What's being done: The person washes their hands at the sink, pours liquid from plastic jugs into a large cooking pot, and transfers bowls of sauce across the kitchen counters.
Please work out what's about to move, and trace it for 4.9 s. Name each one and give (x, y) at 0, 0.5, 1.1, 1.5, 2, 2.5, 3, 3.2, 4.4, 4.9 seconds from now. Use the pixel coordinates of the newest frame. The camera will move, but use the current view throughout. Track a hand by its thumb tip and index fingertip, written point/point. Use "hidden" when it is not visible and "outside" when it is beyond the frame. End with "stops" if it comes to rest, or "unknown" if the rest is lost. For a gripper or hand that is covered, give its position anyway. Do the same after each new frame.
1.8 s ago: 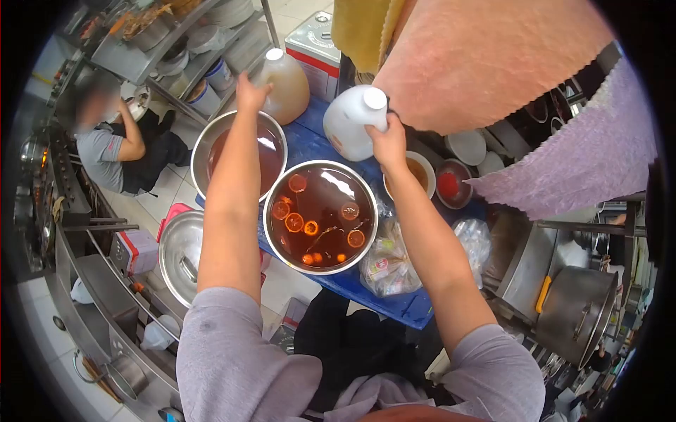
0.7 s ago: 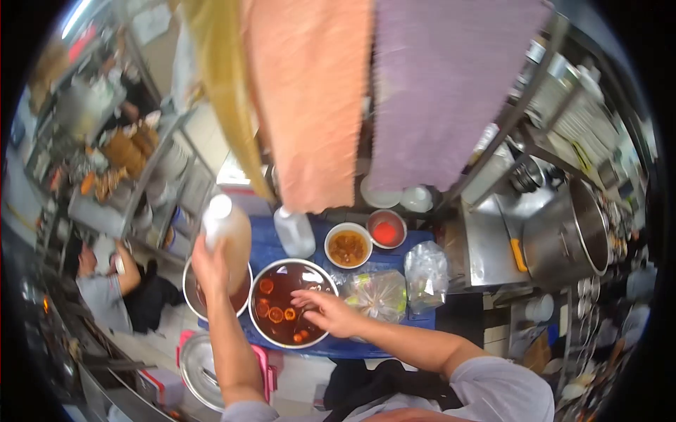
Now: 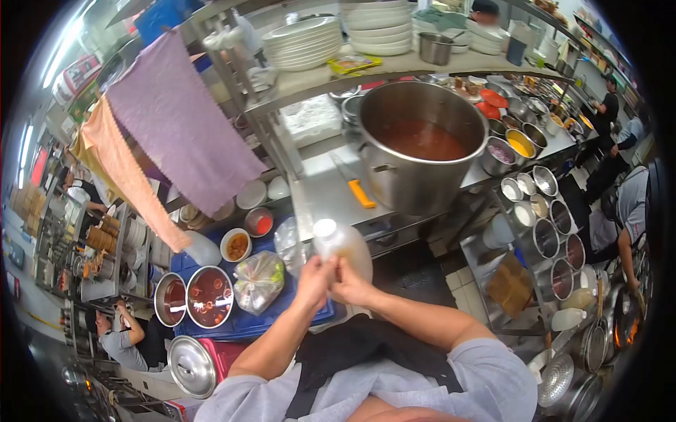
translucent plastic vinegar jug with label: (343, 253) (457, 268) (502, 237) (525, 218) (524, 176) (516, 146) (498, 134) (495, 134) stops
white jug cap: (324, 228) (466, 228) (508, 202) (532, 185) (516, 112) (424, 168) (363, 225) (345, 272) (344, 344) (338, 336)
left hand: (334, 257)/(337, 255) (462, 242)/(476, 225) (529, 209)/(534, 201) (518, 200)/(530, 197) (523, 121)/(509, 112) (426, 155)/(427, 163) (355, 216)/(365, 223) (349, 266)/(345, 274) (344, 335)/(338, 340) (339, 327)/(334, 333)
right hand: (325, 285)/(328, 262) (455, 266)/(454, 265) (504, 232)/(505, 234) (522, 217)/(520, 212) (529, 161)/(531, 152) (496, 104)/(485, 85) (470, 93)/(460, 79) (463, 92)/(454, 78) (456, 93)/(445, 81) (457, 93)/(447, 83)

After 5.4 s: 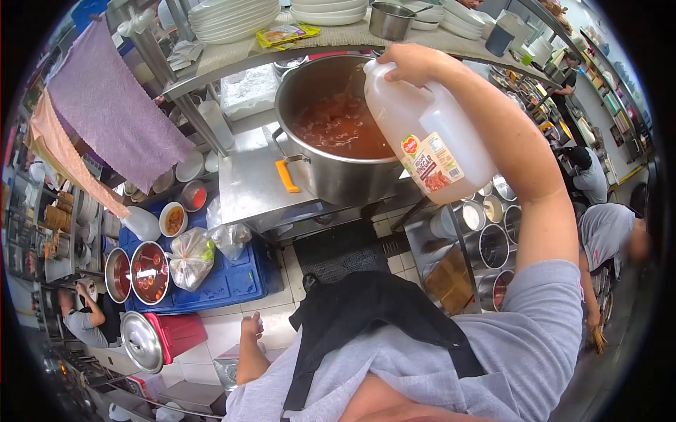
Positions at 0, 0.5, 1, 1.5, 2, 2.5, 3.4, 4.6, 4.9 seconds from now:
translucent plastic vinegar jug with label: (428, 135) (427, 133) (426, 133) (427, 134) (450, 148) (468, 177) (460, 204) (449, 198) (453, 200)
white jug cap: (259, 322) (260, 320) (263, 322) (264, 321) (271, 330) (267, 334) (259, 353) (254, 352) (253, 351)
left hand: (259, 313)/(256, 318) (259, 310)/(258, 317) (260, 313)/(260, 319) (260, 312)/(261, 318) (267, 320)/(269, 327) (263, 325)/(264, 332) (254, 344)/(257, 350) (249, 343)/(253, 350) (247, 343)/(252, 350)
right hand: (390, 76)/(381, 61) (387, 80)/(379, 66) (386, 79)/(377, 66) (388, 79)/(380, 66) (417, 94)/(399, 74) (454, 127)/(426, 103) (448, 156)/(415, 131) (440, 149)/(406, 122) (442, 147)/(408, 123)

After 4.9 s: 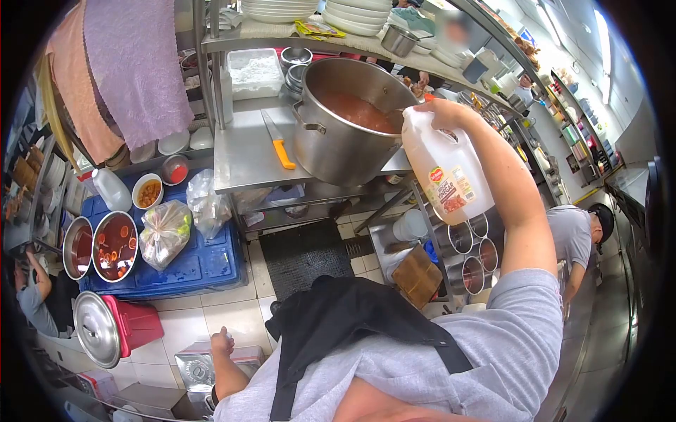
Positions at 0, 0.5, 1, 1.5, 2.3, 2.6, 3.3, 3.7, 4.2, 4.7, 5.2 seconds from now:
translucent plastic vinegar jug with label: (446, 167) (450, 166) (448, 163) (446, 159) (446, 153) (444, 151) (444, 145) (444, 140) (441, 135) (437, 134) (431, 131)
right hand: (441, 127)/(416, 111) (443, 123)/(415, 109) (439, 118)/(410, 106) (438, 116)/(409, 106) (441, 116)/(411, 104) (438, 114)/(407, 104) (434, 109)/(403, 100) (435, 108)/(405, 99) (433, 107)/(405, 99) (429, 104)/(396, 101) (424, 101)/(391, 99)

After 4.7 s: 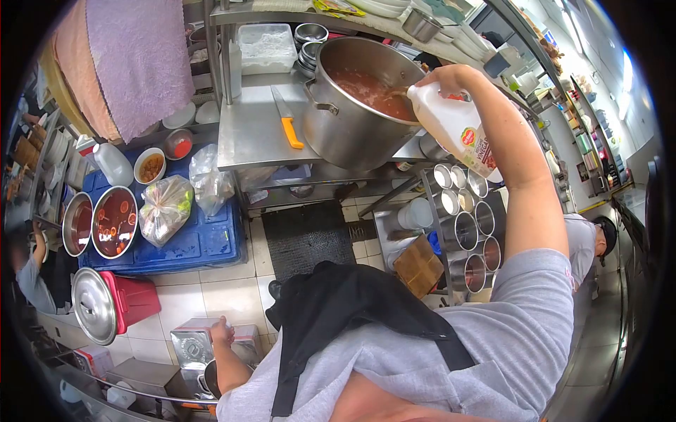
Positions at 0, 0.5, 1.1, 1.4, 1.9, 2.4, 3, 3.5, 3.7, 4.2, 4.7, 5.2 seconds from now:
translucent plastic vinegar jug with label: (456, 127) (453, 123) (453, 121) (458, 123) (465, 124) (465, 112) (452, 92) (447, 94) (444, 108) (372, 180) (269, 225) (216, 223)
white jug cap: (228, 325) (231, 328) (231, 328) (230, 327) (229, 327) (229, 330) (228, 335) (246, 277) (259, 236) (312, 143) (222, 222) (180, 215)
left hand: (222, 316)/(226, 322) (223, 319)/(226, 325) (223, 320)/(226, 325) (222, 318)/(225, 322) (222, 319)/(225, 323) (222, 321)/(224, 326) (231, 335)/(225, 330) (258, 293)/(253, 279) (288, 253)/(278, 239) (385, 158)/(364, 154) (231, 236)/(218, 236) (154, 218)/(139, 200)
right hand: (450, 95)/(416, 87) (447, 90)/(411, 84) (445, 89)/(410, 82) (449, 88)/(414, 82) (452, 96)/(418, 90) (442, 91)/(413, 89) (409, 87)/(394, 91) (434, 80)/(416, 81) (460, 85)/(436, 72) (411, 173)/(417, 157) (258, 245)/(255, 224) (186, 230)/(183, 210)

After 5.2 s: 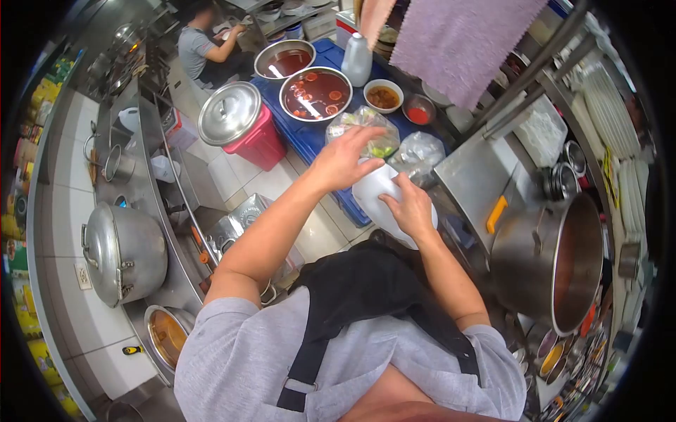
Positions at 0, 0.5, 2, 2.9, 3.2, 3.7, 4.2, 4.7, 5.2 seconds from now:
translucent plastic vinegar jug with label: (391, 203) (362, 141) (339, 47) stops
white jug cap: (370, 157) (350, 118) (339, 27) stops
left hand: (378, 165)/(382, 138) (333, 99)/(347, 86) (236, 86)/(240, 79) (259, 62)/(272, 53) (272, 56)/(284, 47) (288, 60)/(301, 53) (301, 61)/(314, 56) (312, 65)/(321, 60) (332, 93)/(345, 91)
right hand: (381, 196)/(395, 182) (351, 110)/(363, 104) (321, 47)/(333, 45) (353, 64)/(355, 60) (373, 79)/(376, 71) (392, 110)/(394, 104) (397, 130)/(399, 125) (406, 134)/(404, 136) (397, 219)/(398, 218)

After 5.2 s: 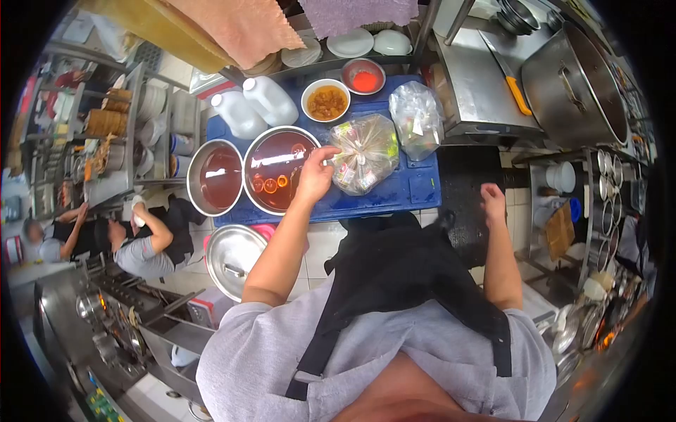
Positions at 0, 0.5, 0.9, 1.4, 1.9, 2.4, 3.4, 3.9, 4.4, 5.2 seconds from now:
steel bowl of plain red liquid: (215, 177) (215, 177) (215, 177) (215, 177) (215, 177) (215, 177) (207, 178) (185, 173) (312, 143) (603, 247)
left hand: (330, 169)/(338, 153) (513, 157)/(524, 148) (569, 169)/(570, 167) (549, 185)/(549, 178) (326, 257)/(323, 248) (198, 220)/(197, 221) (182, 198)/(184, 197) (150, 192)/(153, 188) (220, 133)/(225, 124) (619, 196)/(616, 192)
right hand: (482, 189)/(482, 187) (560, 244)/(563, 238) (557, 258)/(559, 252) (541, 246)/(538, 238) (505, 185)/(496, 171) (243, 153)/(241, 148) (228, 150)/(231, 148) (217, 146)/(218, 144) (392, 140)/(394, 134) (599, 293)/(600, 293)

